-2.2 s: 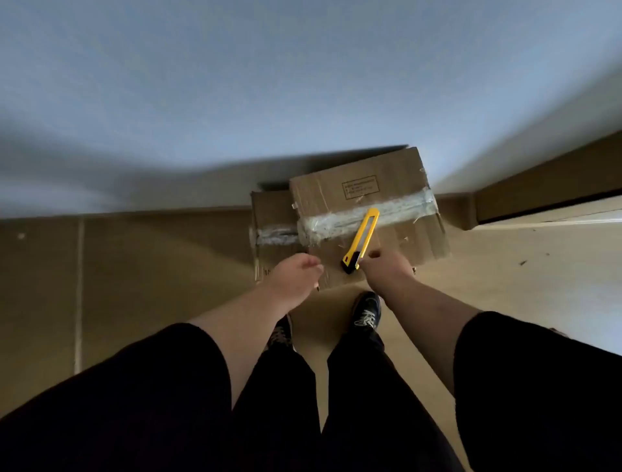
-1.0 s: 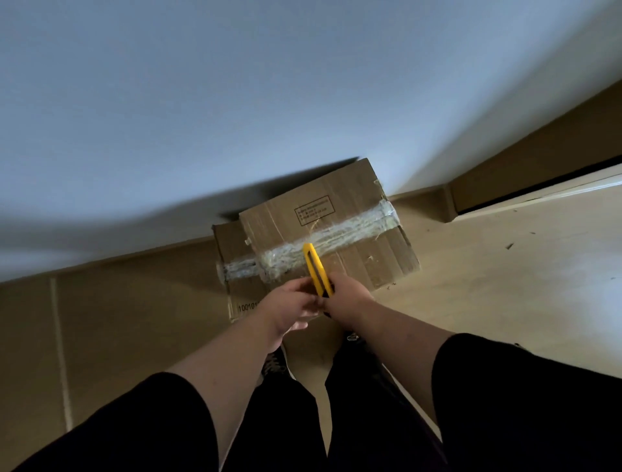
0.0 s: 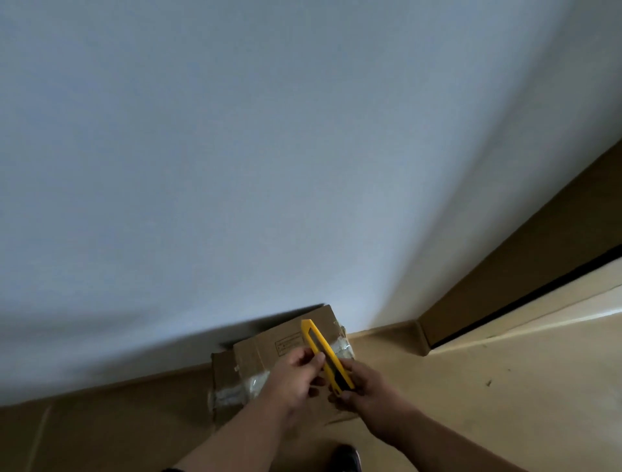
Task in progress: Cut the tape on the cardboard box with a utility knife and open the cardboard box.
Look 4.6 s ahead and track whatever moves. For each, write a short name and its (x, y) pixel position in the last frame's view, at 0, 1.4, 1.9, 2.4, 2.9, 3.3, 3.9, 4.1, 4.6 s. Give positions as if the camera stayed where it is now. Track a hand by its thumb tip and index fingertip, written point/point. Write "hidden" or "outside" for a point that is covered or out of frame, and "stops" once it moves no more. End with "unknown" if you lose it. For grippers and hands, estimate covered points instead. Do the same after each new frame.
yellow utility knife: (327, 357) outside (342, 435) (373, 371) (368, 364) (364, 361) (362, 358) (364, 357) (372, 373)
taped brown cardboard box: (292, 362) (292, 362) (292, 362) (299, 374) (292, 363) (295, 365) (297, 372) stops
left hand: (322, 358)/(328, 359) (244, 415)/(248, 433) (274, 447)/(278, 462) (332, 365)/(324, 340) (333, 369)/(327, 348) (331, 368)/(326, 350) (335, 375)/(338, 347) stops
right hand: (344, 401)/(328, 370) outside/(402, 468) (336, 452)/(337, 444) (377, 377)/(368, 367) (374, 375)/(371, 350) (369, 369)/(364, 346) (366, 364)/(359, 346) (369, 362)/(360, 345) (379, 378)/(371, 372)

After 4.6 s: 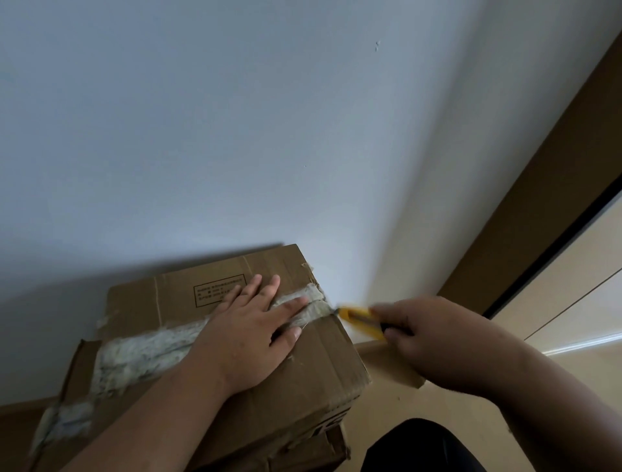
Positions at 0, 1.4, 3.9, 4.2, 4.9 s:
yellow utility knife: (369, 323) (96, 395) hidden (108, 457) (166, 353)
taped brown cardboard box: (228, 348) (251, 340) (246, 348) (251, 348) (260, 342)
left hand: (298, 325)/(311, 286) (119, 302)/(119, 295) (105, 318)/(122, 302) (112, 316)/(119, 304) (140, 302)/(135, 292)
right hand: (384, 323)/(367, 323) (96, 412)/(95, 342) unknown

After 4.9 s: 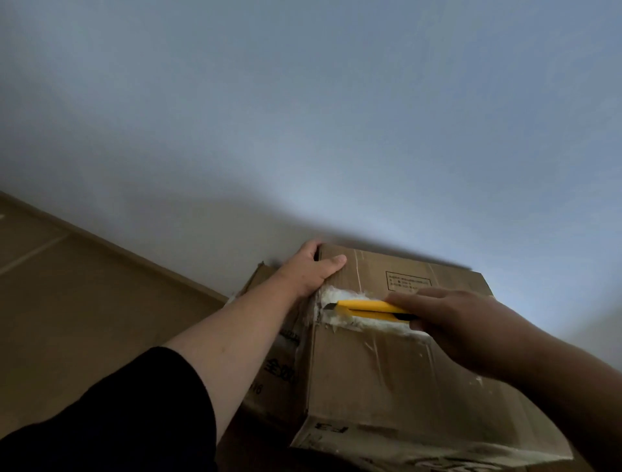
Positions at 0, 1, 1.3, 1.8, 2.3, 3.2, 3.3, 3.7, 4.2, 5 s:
yellow utility knife: (379, 309) (385, 306) (382, 309) (408, 311) (432, 317) (559, 338) (568, 338) (555, 325) (423, 315) (495, 325)
taped brown cardboard box: (423, 346) (419, 348) (416, 350) (412, 351) (409, 351) (399, 351) (400, 353) (406, 355) (412, 355) (405, 355)
left hand: (352, 257)/(336, 247) (342, 257)/(338, 251) (338, 258)/(334, 251) stops
right hand: (408, 322)/(379, 290) (432, 321)/(390, 288) (431, 331)/(386, 295) (446, 316)/(403, 288) (469, 316)/(426, 287) (597, 336)/(557, 319) (606, 338)/(567, 323) (594, 338)/(563, 310) (456, 321)/(423, 290) (549, 313)/(489, 301)

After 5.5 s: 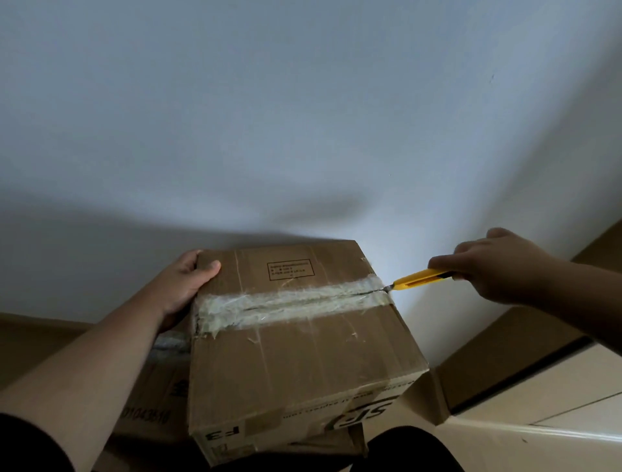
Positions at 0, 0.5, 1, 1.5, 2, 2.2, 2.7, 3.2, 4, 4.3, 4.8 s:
yellow utility knife: (428, 277) (440, 269) (259, 299) (264, 297) (275, 283) (275, 290) (271, 278) (283, 257) (279, 263) (237, 264) (149, 348)
left hand: (220, 263)/(223, 256) (222, 262)/(222, 257) (220, 262)/(220, 258) (221, 261)/(220, 257) (219, 260)/(220, 257) (219, 261)/(220, 260) (220, 257)/(221, 256) (221, 261)/(207, 240) (250, 268)/(252, 280) (245, 246)/(249, 260) (156, 327)/(150, 341)
right hand: (451, 267)/(425, 264) (469, 271)/(440, 248) (293, 300)/(267, 284) (288, 305)/(286, 295) (287, 295)/(285, 293) (283, 301)/(289, 304) (278, 287)/(286, 302) (294, 265)/(295, 283) (290, 266)/(283, 277) (247, 278)/(232, 256) (258, 303)/(260, 301)

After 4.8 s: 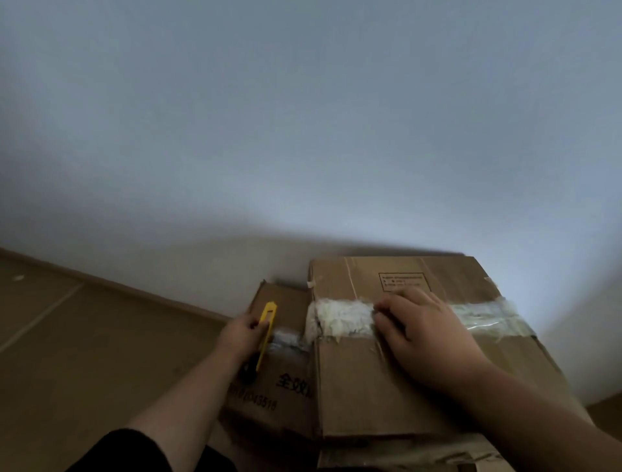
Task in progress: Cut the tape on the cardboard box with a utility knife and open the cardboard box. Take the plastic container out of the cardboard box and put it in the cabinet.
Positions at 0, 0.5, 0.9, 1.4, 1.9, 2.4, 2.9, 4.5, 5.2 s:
yellow utility knife: (260, 340) (263, 341) (267, 346) (274, 355) (274, 355) (274, 355) hidden hidden hidden
taped brown cardboard box: (423, 350) (421, 349) (418, 354) (443, 366) (425, 370) (428, 362) (418, 352) (390, 361) (396, 357)
clear plastic container: hidden hidden hidden hidden hidden hidden hidden (412, 390) (400, 385)
left hand: (266, 322)/(261, 334) (268, 327)/(253, 324) (372, 295)/(366, 301) (391, 277)/(399, 305) (390, 318)/(389, 281) (361, 219)/(353, 210) (362, 254)/(362, 214) (367, 289)/(377, 221) (351, 259)/(353, 210)
right hand: (376, 313)/(373, 310) (377, 320)/(385, 330) (426, 315)/(424, 316) (441, 353)/(468, 324) (530, 470)/(468, 413) outside/(441, 443) (433, 385)/(479, 310) (486, 378)/(484, 341) (382, 355)/(397, 327)

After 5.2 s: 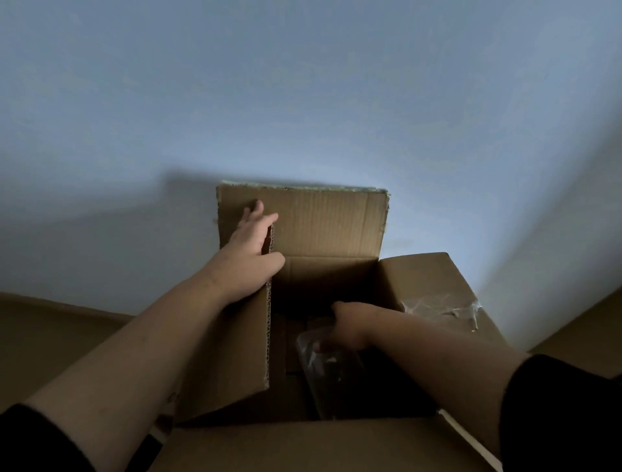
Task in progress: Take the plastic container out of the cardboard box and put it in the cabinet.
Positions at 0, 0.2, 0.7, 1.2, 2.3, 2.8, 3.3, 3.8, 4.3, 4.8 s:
taped brown cardboard box: (321, 346) (318, 347) (315, 349) (316, 342) (336, 320) (336, 320) (336, 320) (336, 320) hidden hidden
clear plastic container: (332, 372) (330, 375) (321, 363) (348, 308) outside hidden hidden hidden hidden hidden
left hand: (278, 257)/(280, 209) (281, 265)/(281, 214) (279, 265)/(279, 215) (292, 249)/(282, 216) unknown
right hand: (314, 345)/(332, 317) (319, 357)/(336, 327) (333, 338)/(336, 335) (361, 270)/(358, 277) outside/(595, 6) unknown

